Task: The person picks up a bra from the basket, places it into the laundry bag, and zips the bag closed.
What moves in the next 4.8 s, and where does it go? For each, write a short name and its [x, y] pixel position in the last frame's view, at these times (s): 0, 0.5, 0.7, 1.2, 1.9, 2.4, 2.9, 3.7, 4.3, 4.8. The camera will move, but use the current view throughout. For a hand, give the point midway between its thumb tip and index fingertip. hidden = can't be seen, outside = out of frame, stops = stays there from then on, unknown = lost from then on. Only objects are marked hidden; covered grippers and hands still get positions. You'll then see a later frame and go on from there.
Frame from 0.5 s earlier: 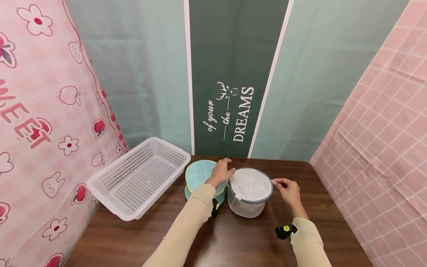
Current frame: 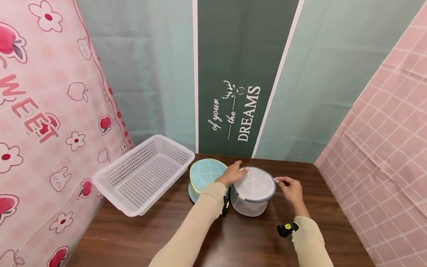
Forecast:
left hand: [249, 165] [247, 167] [246, 168] [243, 173] [243, 171] [236, 170] [237, 172] [242, 179] [244, 166] [252, 166]
right hand: [283, 182] [282, 180] [281, 179] [281, 180] [280, 181] [284, 188] [284, 190] [289, 189] stops

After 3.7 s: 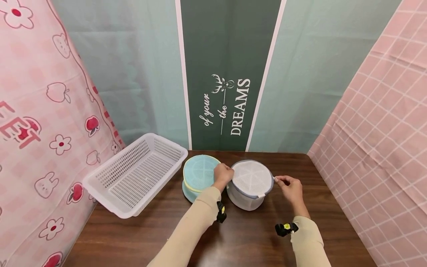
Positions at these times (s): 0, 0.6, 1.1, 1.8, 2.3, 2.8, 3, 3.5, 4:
left hand: [236, 173] [237, 160] [245, 160] [240, 173] [240, 173] [234, 168] [231, 168] [229, 168] unknown

